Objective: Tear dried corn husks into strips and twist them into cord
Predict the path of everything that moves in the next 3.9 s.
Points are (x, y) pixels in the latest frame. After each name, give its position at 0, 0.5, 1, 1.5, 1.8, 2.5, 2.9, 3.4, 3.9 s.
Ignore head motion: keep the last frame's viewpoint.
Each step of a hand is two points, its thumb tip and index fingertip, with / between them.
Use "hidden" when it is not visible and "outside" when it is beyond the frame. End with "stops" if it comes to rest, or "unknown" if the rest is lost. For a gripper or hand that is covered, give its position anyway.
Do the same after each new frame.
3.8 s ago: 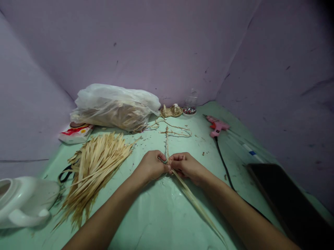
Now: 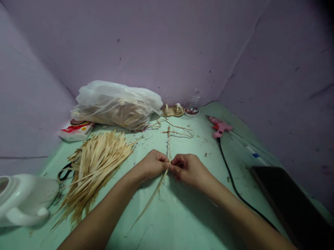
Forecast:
right hand: (170, 167)/(171, 170) (171, 164)/(171, 168) (168, 164)/(170, 166) (168, 163)/(171, 166) (166, 162)/(170, 166) (169, 165)/(169, 169) (175, 168)/(172, 172) (171, 183)/(168, 186) (214, 173)/(213, 178)

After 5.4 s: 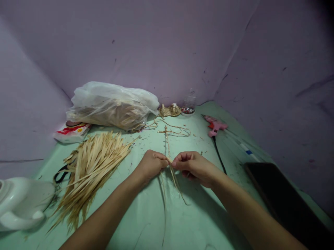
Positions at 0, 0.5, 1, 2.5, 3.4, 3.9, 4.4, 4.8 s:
right hand: (172, 165)/(176, 166) (173, 166)/(174, 165) (175, 166)/(178, 169) (172, 163)/(173, 165) (175, 164)/(177, 175) (173, 166)/(170, 162) (174, 168)/(174, 169) (174, 166)/(173, 168)

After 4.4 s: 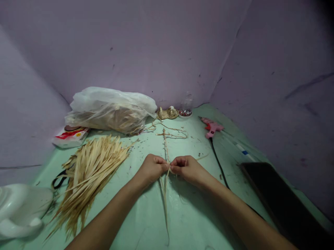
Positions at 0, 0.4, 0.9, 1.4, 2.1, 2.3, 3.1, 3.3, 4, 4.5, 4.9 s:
left hand: (171, 167)/(169, 172) (170, 166)/(167, 172) (169, 166)/(166, 169) (166, 167)/(168, 172) (177, 193)/(180, 193) (164, 167)/(164, 165) (156, 166)/(158, 152) (168, 163)/(169, 169) (170, 167)/(164, 170) (168, 169)/(167, 172) (170, 168)/(168, 171)
right hand: (172, 170)/(172, 171) (172, 168)/(171, 171) (171, 167)/(172, 169) (171, 167)/(172, 170) (167, 164)/(169, 168) (169, 163)/(170, 167) (166, 163)/(169, 169) (165, 163)/(169, 170) (169, 165)/(172, 171) (169, 169)/(171, 172) (173, 168)/(172, 171)

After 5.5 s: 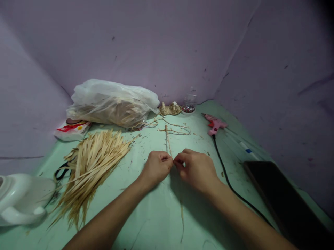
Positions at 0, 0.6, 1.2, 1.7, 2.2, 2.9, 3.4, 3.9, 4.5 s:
left hand: (170, 162)/(170, 167) (173, 163)/(173, 164) (173, 162)/(172, 165) (167, 167)/(166, 173) (173, 173)/(170, 177) (170, 166)/(169, 167) (167, 167)/(168, 170) (169, 168)/(168, 168) (167, 169)/(167, 171)
right hand: (178, 163)/(176, 165) (176, 203)/(177, 207) (172, 163)/(174, 165) (173, 165)/(174, 164) (172, 164)/(173, 164) (173, 165)/(171, 167) (175, 169)/(175, 173) (178, 172)/(177, 176) (171, 166)/(173, 167)

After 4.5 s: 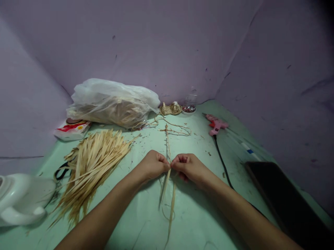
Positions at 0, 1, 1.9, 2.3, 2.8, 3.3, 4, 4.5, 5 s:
thin dried corn husk strip: hidden hidden (151, 196) (153, 187) (165, 199) (168, 201) (178, 197) (182, 195) (186, 193)
left hand: (168, 169)/(168, 171) (107, 158)/(110, 158) (169, 166)/(169, 167) (176, 163)/(168, 166) (178, 161)/(167, 167) (172, 167)/(167, 173) (169, 172)/(166, 175) (179, 190)/(179, 187) (172, 171)/(175, 168)

